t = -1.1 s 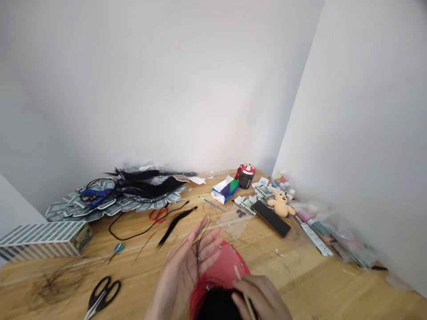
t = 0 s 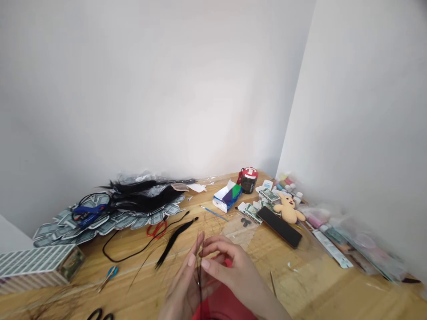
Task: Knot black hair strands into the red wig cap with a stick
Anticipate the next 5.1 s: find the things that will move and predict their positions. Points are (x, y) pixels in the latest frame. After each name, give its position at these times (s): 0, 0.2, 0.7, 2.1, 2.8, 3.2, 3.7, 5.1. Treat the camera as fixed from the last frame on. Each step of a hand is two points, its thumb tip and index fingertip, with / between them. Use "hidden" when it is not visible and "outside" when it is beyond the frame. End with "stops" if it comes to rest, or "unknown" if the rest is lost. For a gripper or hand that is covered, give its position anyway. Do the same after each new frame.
thin bunch of black hair strands: (199, 271) (199, 270) (203, 256) (131, 251) (200, 274) (200, 263) (202, 274) (171, 249)
left hand: (192, 248)/(196, 234) (196, 252)/(197, 235) (206, 259)/(200, 268) (140, 253)/(127, 250) (207, 265)/(199, 292) (198, 261)/(194, 279) (201, 264)/(199, 267) (168, 242)/(168, 248)
right hand: (201, 260)/(201, 259) (201, 257)/(202, 265) (205, 263)/(210, 264) (237, 233)/(238, 244) (197, 286)/(204, 281) (210, 268)/(210, 237) (208, 271)/(202, 283) (206, 265)/(207, 276)

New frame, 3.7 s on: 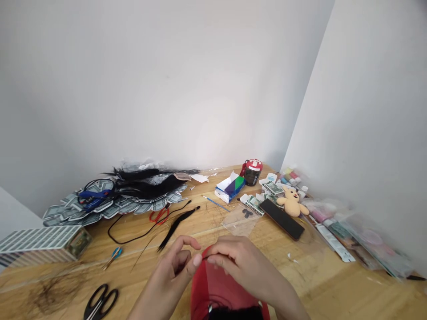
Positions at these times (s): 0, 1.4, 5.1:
thin bunch of black hair strands: (203, 259) (172, 233) (177, 231)
left hand: (201, 249)/(200, 252) (170, 227)/(169, 232) (171, 231)/(176, 244)
right hand: (208, 256)/(203, 266) (207, 250)/(207, 261) (191, 239)/(175, 228)

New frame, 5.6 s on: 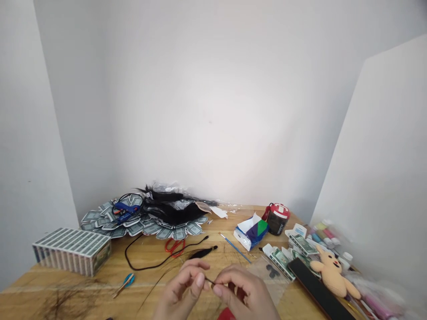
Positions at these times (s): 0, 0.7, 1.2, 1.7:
thin bunch of black hair strands: (209, 282) (214, 286) (235, 305) outside
left hand: (204, 274)/(204, 291) (216, 277)/(216, 288) (227, 308)/outside outside
right hand: (212, 285)/(210, 293) (214, 294)/(208, 289) (241, 303)/(237, 316) outside

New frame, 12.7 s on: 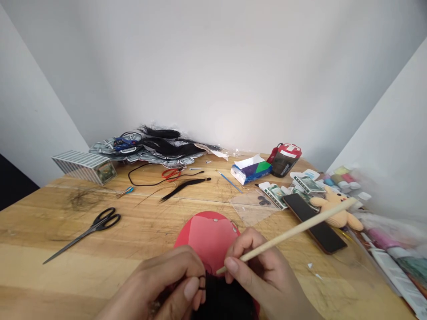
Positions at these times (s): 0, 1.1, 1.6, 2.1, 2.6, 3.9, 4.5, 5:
wooden stick: (287, 236) (281, 237) (278, 236) (268, 229) (272, 232) (280, 238) (286, 243) (291, 250)
thin bunch of black hair strands: (202, 283) hidden hidden hidden hidden (192, 260) (190, 254) (190, 265)
left hand: (205, 279)/(196, 309) (208, 266)/(215, 286) (195, 278)/(202, 293) unknown
right hand: (224, 258)/(229, 269) (229, 252)/(232, 273) (230, 252)/(234, 269) (228, 245)/(234, 261) (235, 243)/(232, 260) (232, 249)/(231, 268) (234, 251)/(232, 272) (232, 258)/(227, 277)

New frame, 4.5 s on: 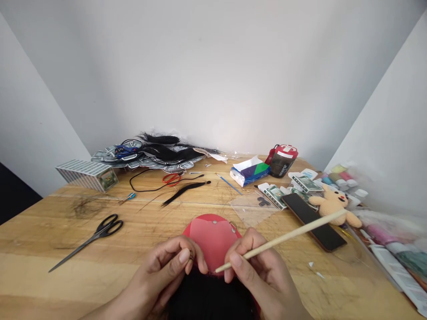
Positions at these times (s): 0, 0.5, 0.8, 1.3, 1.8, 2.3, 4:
wooden stick: (281, 240) (285, 246) (276, 240) (276, 237) (278, 235) (278, 235) (340, 275)
thin bunch of black hair strands: (191, 255) (192, 266) (193, 263) (196, 269) (198, 274) (198, 273) hidden
left hand: (191, 249)/(192, 272) (189, 260)/(194, 280) (190, 257)/(194, 281) (194, 264)/(198, 288) (198, 266)/(204, 291) (198, 265)/(205, 288) (136, 279)/(145, 277)
right hand: (233, 250)/(231, 271) (230, 256)/(227, 275) (228, 254)/(229, 273) (225, 248)/(234, 279) (225, 248)/(237, 279) (227, 242)/(237, 269) (248, 261)/(245, 280)

